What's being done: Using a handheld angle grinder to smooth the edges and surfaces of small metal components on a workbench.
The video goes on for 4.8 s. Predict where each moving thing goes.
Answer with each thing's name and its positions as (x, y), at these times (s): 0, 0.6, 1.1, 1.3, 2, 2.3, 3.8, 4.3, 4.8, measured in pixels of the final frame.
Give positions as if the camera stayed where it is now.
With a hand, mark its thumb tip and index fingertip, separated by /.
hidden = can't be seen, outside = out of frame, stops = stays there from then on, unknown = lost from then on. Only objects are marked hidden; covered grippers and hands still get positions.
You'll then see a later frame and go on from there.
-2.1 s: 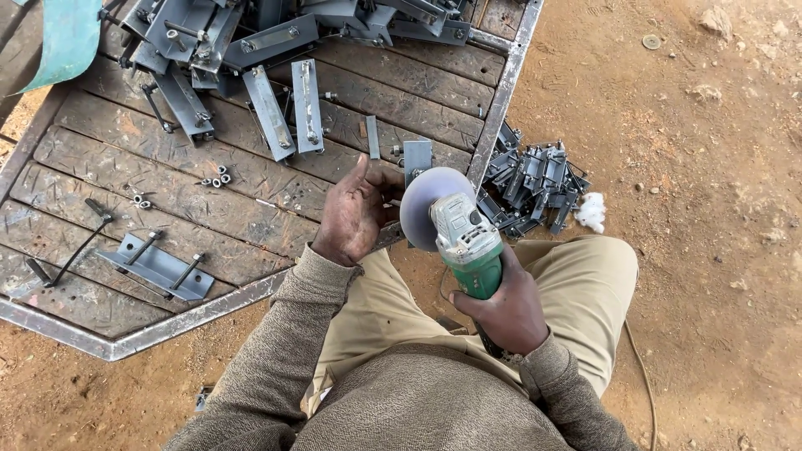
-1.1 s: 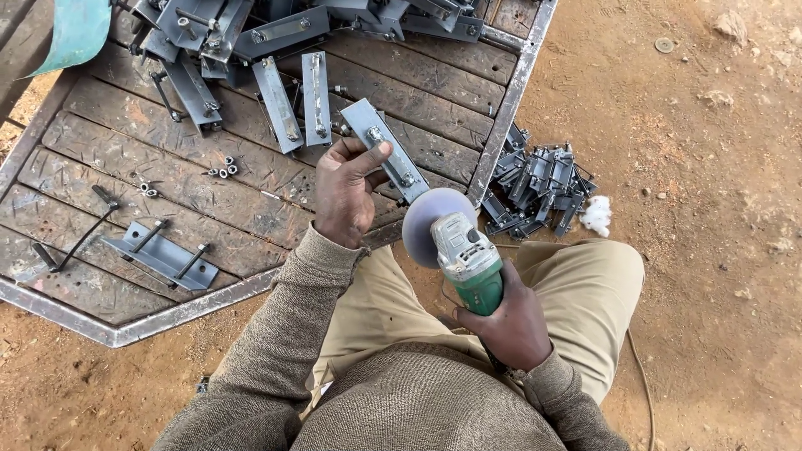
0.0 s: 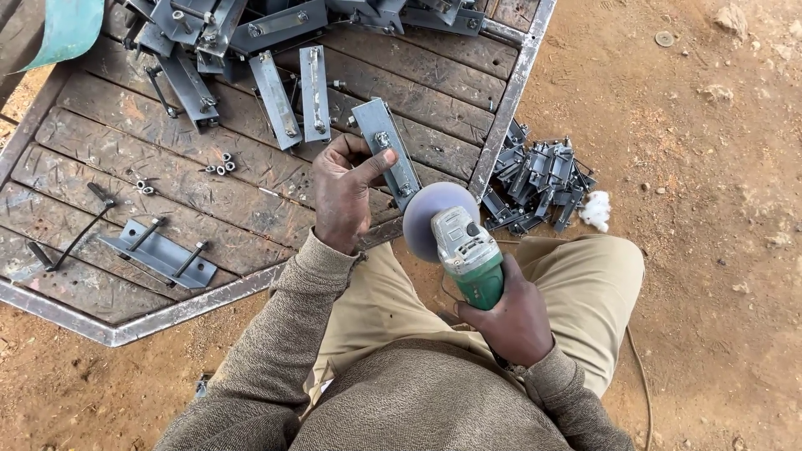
left hand: (405, 151)/(385, 151) (399, 151)/(381, 152) (403, 159)/(384, 157) (401, 157)/(384, 157) (408, 161)/(389, 158) (407, 158)/(388, 157) (400, 153)/(378, 160) (399, 155)/(379, 162) (390, 153)/(370, 160)

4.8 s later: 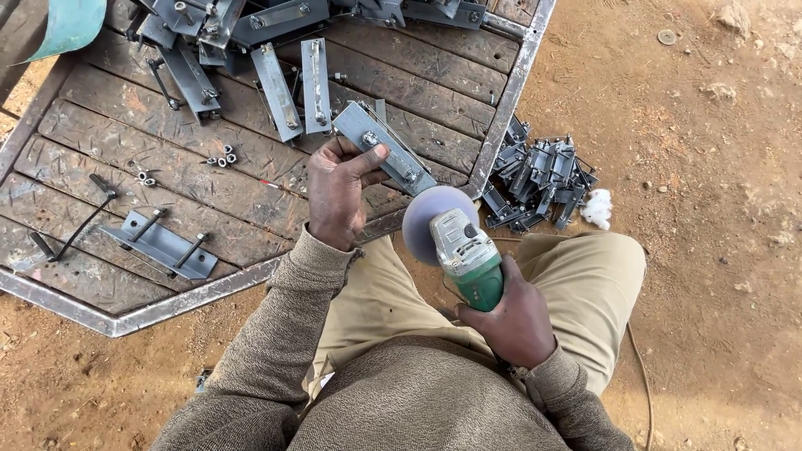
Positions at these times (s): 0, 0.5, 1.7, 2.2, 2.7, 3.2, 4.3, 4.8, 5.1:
green angle grinder: (466, 256) (472, 251) (469, 252) (481, 246) (472, 266) (481, 257) (480, 245) stops
grey steel angle bracket with bolts: (383, 149) (369, 140) (400, 151) (409, 175) (370, 153) (377, 161) (397, 176) stops
left hand: (389, 144)/(369, 151) (356, 131)/(347, 132) (378, 152)/(379, 142) (392, 172)/(394, 161) (338, 143)/(349, 133) (362, 128)/(370, 128) (379, 133)/(392, 147) (365, 132)/(395, 141) (359, 132)/(389, 139)
right hand: (455, 307)/(484, 272) (461, 304)/(488, 268) (449, 306)/(478, 265) (448, 302)/(476, 253) (457, 322)/(480, 268) (465, 309)/(497, 270) (468, 295)/(504, 269) stops

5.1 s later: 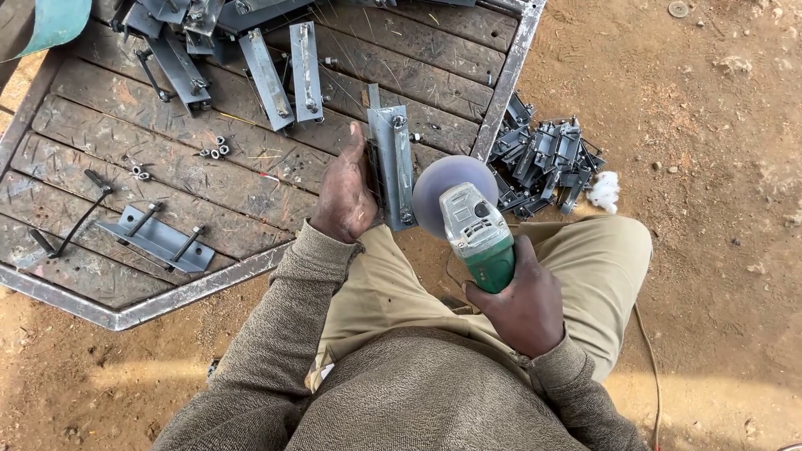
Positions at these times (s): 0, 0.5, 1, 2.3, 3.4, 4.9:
green angle grinder: (476, 233) (479, 234) (481, 237) (567, 209) (649, 193) (669, 171)
grey steel angle bracket with bolts: (393, 167) (397, 169) (402, 174) (434, 170) (522, 185) (532, 190)
left hand: (353, 118)/(385, 125) (347, 119)/(397, 129) (352, 122)/(404, 138) (438, 138)/(457, 149) (547, 154)/(553, 160) (540, 180)/(526, 175)
right hand: (467, 286)/(502, 258) (471, 288)/(504, 259) (472, 289)/(505, 259) (528, 237)/(550, 224) (639, 201)/(623, 191) (663, 183)/(642, 170)

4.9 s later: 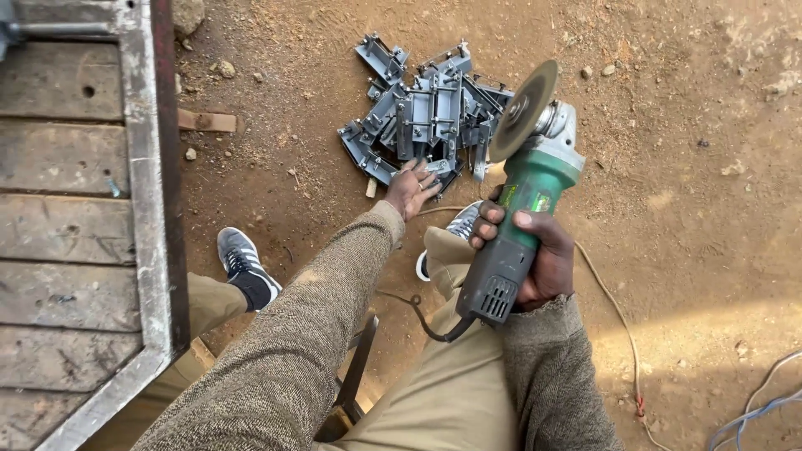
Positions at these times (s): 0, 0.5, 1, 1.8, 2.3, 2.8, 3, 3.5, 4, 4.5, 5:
green angle grinder: (528, 194) (527, 205) (490, 219) (419, 288) (456, 213) (451, 216) (449, 220) (406, 291) (409, 286) (430, 248) (425, 265)
grey steel angle bracket with bolts: outside outside outside outside (10, 358) outside outside outside outside (45, 409) (85, 366)
left hand: (426, 171)/(414, 162) (395, 217)/(403, 212) (64, 435)/(79, 418) outside (34, 407)/outside outside outside outside outside (66, 440)/outside (47, 413)/(67, 406)
right hand: (517, 224)/(495, 194) (517, 219)/(502, 206) (477, 231)/(466, 218) (393, 303)/(402, 275) (439, 211)/(430, 210) (434, 216)/(424, 213) (434, 215)/(425, 212) (380, 302)/(388, 274) (384, 300)/(389, 271) (413, 247)/(404, 245) (405, 268)/(399, 263)

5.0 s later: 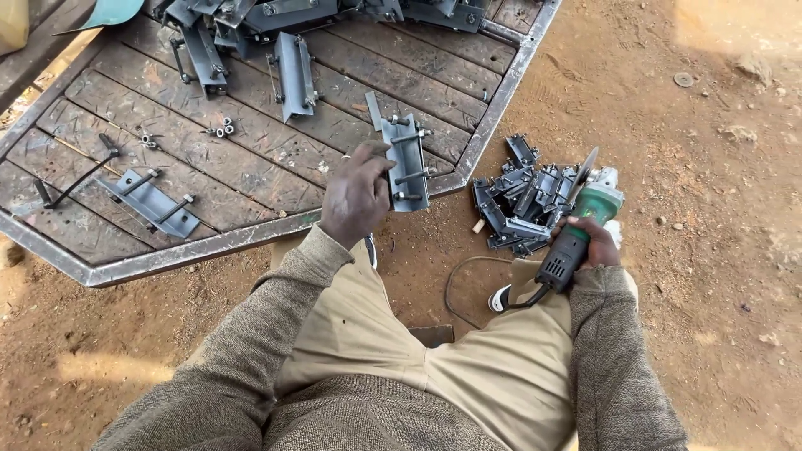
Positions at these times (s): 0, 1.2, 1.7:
grey steel angle bracket with bolts: (405, 163) (365, 159) (372, 127)
left hand: (381, 171)/(394, 173) (354, 135)/(363, 131) (307, 101)/(348, 109)

